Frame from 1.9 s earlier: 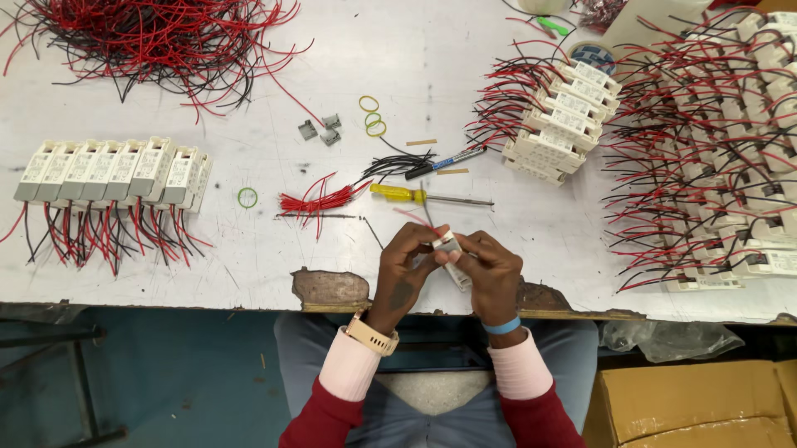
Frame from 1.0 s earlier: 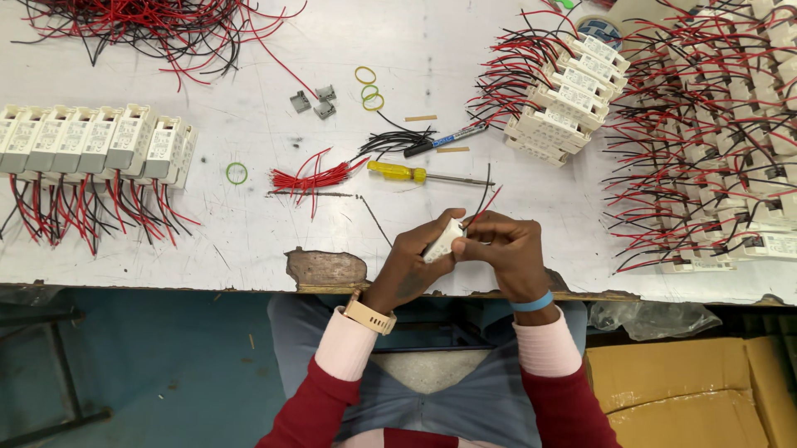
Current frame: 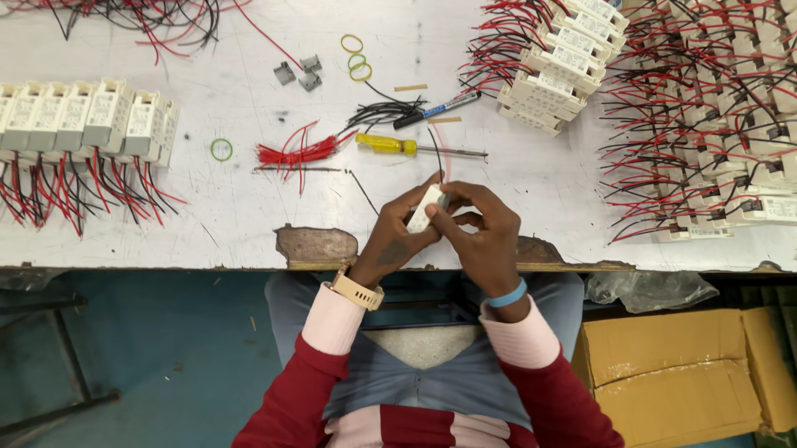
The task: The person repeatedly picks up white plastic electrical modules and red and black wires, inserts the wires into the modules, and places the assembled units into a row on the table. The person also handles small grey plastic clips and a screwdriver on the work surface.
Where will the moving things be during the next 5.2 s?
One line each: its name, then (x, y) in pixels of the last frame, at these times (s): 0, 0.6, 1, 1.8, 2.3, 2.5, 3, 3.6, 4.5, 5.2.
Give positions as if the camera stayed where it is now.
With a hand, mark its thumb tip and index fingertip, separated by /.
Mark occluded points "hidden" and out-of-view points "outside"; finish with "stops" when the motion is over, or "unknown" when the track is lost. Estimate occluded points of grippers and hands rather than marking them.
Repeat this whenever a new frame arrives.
white module with red and black wires: (426, 209) (409, 199) (426, 205) (425, 213) (428, 215) (430, 218) (432, 226) (422, 216) (422, 215) (395, 208)
small grey plastic clip: (443, 202) (470, 203) (452, 205) (442, 205) (444, 207) (449, 208) (444, 210) (439, 212) (423, 221) (395, 184)
left hand: (443, 226)/(439, 173) (425, 213)/(430, 170) (445, 218)/(438, 180) (443, 217)/(443, 191) (443, 215)/(443, 192) (446, 217)/(444, 192) (446, 233)/(432, 214) (438, 216)/(436, 198) (437, 237)/(426, 200) (406, 196)/(405, 169)
right hand: (431, 209)/(444, 186) (468, 207)/(464, 186) (464, 204)/(458, 183) (451, 209)/(457, 202) (454, 211)/(455, 197) (458, 212)/(450, 193) (450, 218)/(445, 202) (443, 220)/(441, 198) (444, 220)/(431, 191) (467, 191)/(455, 195)

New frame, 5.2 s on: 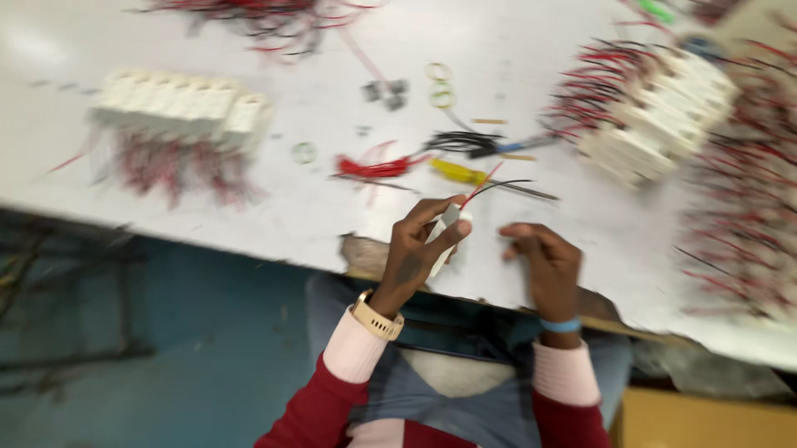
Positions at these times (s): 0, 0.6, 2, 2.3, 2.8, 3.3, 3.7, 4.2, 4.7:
white module with red and black wires: (447, 236) (222, 111) (217, 134) stops
white module with red and black wires: hidden hidden (675, 99) (660, 96) (517, 248) (506, 257) (501, 255) stops
white module with red and black wires: hidden hidden (649, 108) (641, 110) (516, 265) (502, 276) stops
small grey plastic clip: (451, 214) hidden (212, 156) stops
small grey plastic clip: (395, 102) (395, 102) (395, 102) (395, 102) (395, 102) (395, 102) (418, 139) (449, 190) (484, 246)
left hand: (464, 227)/(464, 202) (232, 145)/(254, 137) (514, 265)/(519, 224) (502, 256)/(504, 225) (488, 268)/(495, 259) (486, 288)/(491, 254) (481, 277)/(482, 239) (459, 239)/(459, 217) (460, 248)/(468, 241)
right hand: (521, 231)/(508, 232) (503, 234)/(490, 238) (625, 129)/(662, 92) (615, 129)/(654, 93) (503, 285)/(512, 237) (471, 143)/(461, 135) (373, 135)/(386, 126) (478, 225)/(478, 208) (482, 260)/(488, 244)

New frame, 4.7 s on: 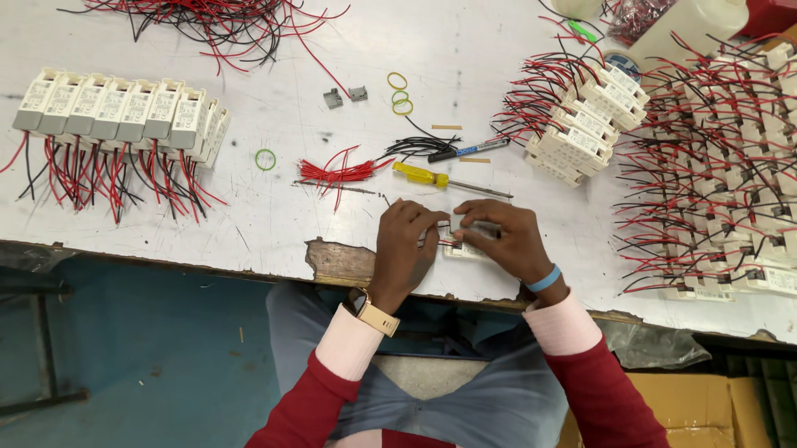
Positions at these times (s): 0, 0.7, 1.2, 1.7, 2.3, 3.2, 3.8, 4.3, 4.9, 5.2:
white module with red and black wires: (473, 228) (474, 226) (470, 224) (483, 222) (491, 237) (502, 289) (477, 275) (483, 271) (496, 327) (494, 323)
small grey plastic clip: (458, 224) (456, 227) (459, 225) (464, 216) (471, 223) (492, 297) (471, 282) (499, 274) (457, 259) (438, 253)
left hand: (436, 226)/(443, 218) (445, 230)/(445, 224) (445, 228)/(445, 222) (426, 237)/(440, 226) (484, 238)/(479, 208) (489, 288)/(503, 265) (468, 284)/(471, 257) (492, 291)/(481, 247) (541, 358)/(516, 268) (532, 340)/(508, 263)
right hand: (457, 236)/(462, 221) (460, 236)/(463, 222) (461, 237)/(459, 222) (478, 229)/(467, 211) (482, 248)/(505, 225) (523, 293)/(529, 262) (486, 288)/(488, 250) (515, 279)/(507, 243) (523, 336)/(511, 303) (518, 313)/(510, 292)

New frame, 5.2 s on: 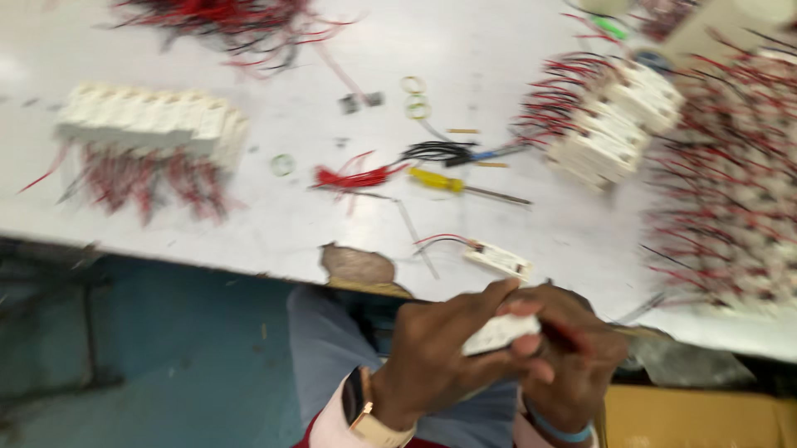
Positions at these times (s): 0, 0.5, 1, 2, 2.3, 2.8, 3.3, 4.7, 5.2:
white module with red and black wires: (501, 332) (420, 287) (243, 171) (249, 135) (248, 137) (258, 131) (241, 169) (243, 122) (237, 141)
small grey plastic clip: (446, 264) (415, 254) hidden hidden hidden (246, 147) hidden hidden (230, 160)
small grey plastic clip: (350, 105) (350, 105) (350, 105) (350, 105) (350, 105) (350, 105) (350, 105) (350, 105) (410, 167)
left hand: (540, 352)/(515, 271) (420, 271)/(407, 242) (266, 204)/(258, 208) (285, 157)/(274, 160) (273, 158)/(259, 147) (258, 145)/(242, 131) (257, 187)/(241, 189) (287, 126)/(275, 122) (389, 136)/(389, 132)
right hand: (527, 323)/(519, 301) (464, 270)/(461, 227) (492, 247)/(499, 231) (483, 263)/(493, 242) (485, 264)/(493, 242) (486, 262)/(494, 241) (487, 262)/(498, 242) (485, 265)/(497, 242) (482, 268)/(492, 237)

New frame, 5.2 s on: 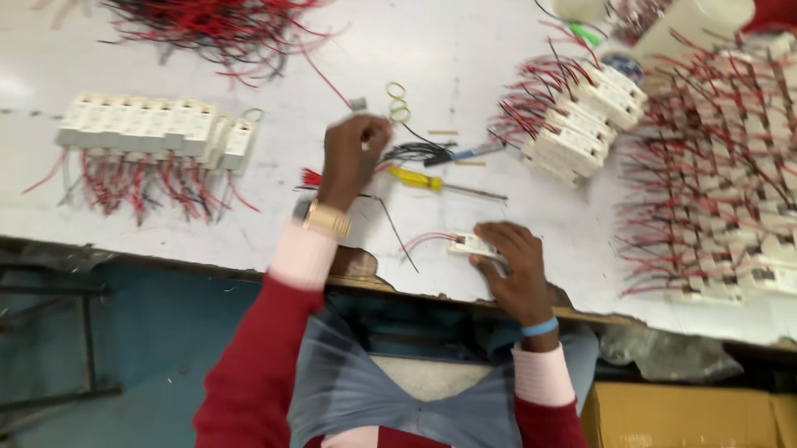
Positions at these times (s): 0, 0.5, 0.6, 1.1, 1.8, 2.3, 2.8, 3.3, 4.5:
white module with red and black wires: (477, 245) (474, 247) (474, 248) (481, 247) (477, 248) (473, 240) (470, 235) (469, 235) (460, 227)
small grey plastic clip: (399, 158) (466, 229) (467, 224) (465, 243) (464, 243) (460, 239) (458, 233) stops
left hand: (383, 135)/(383, 132) (448, 246)/(466, 230) (430, 225)/(447, 222) (445, 242)/(448, 240) (447, 243)/(448, 238) (442, 238)/(446, 228) (462, 240)/(462, 215) (462, 242)/(460, 216) (450, 236)/(446, 219)
right hand: (471, 258)/(480, 228) (468, 240)/(475, 220) (474, 236)/(481, 215) (462, 253)/(461, 233) (461, 254)/(464, 231) (461, 253)/(462, 233) (454, 241)/(470, 212) (458, 241)/(469, 214) (451, 235)/(462, 212)

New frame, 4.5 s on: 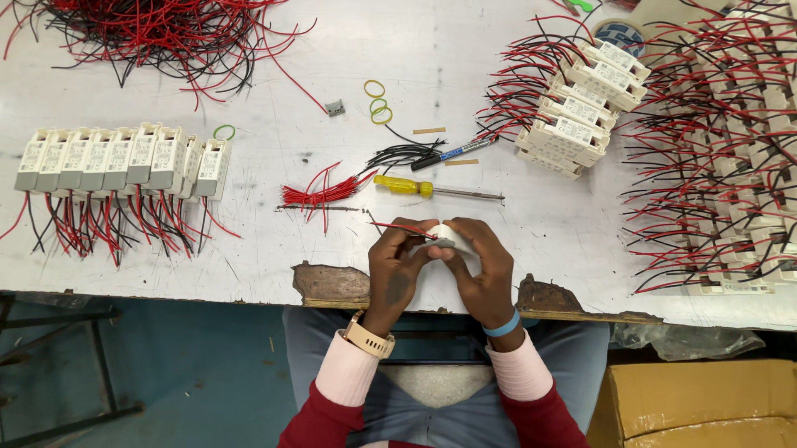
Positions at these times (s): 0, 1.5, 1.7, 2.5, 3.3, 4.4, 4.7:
white module with red and black wires: (448, 239) (448, 246) (436, 249) (238, 184) (146, 148) (201, 165) (201, 165)
small grey plastic clip: (442, 243) (446, 256) (434, 260) hidden hidden (196, 186) (196, 186)
small grey plastic clip: (335, 108) (335, 108) (335, 108) (335, 108) (335, 108) (531, 234) (539, 233)
left hand: (440, 247)/(433, 228) (453, 259)/(442, 231) (446, 262)/(434, 237) (263, 200)/(246, 175) (196, 157)/(180, 122) (519, 229)/(525, 221) (579, 132)/(608, 120)
right hand: (440, 248)/(449, 222) (458, 250)/(456, 228) (451, 247)/(447, 228) (428, 264)/(428, 242) (425, 260)/(427, 239) (524, 242)/(540, 215) (545, 238)/(547, 221)

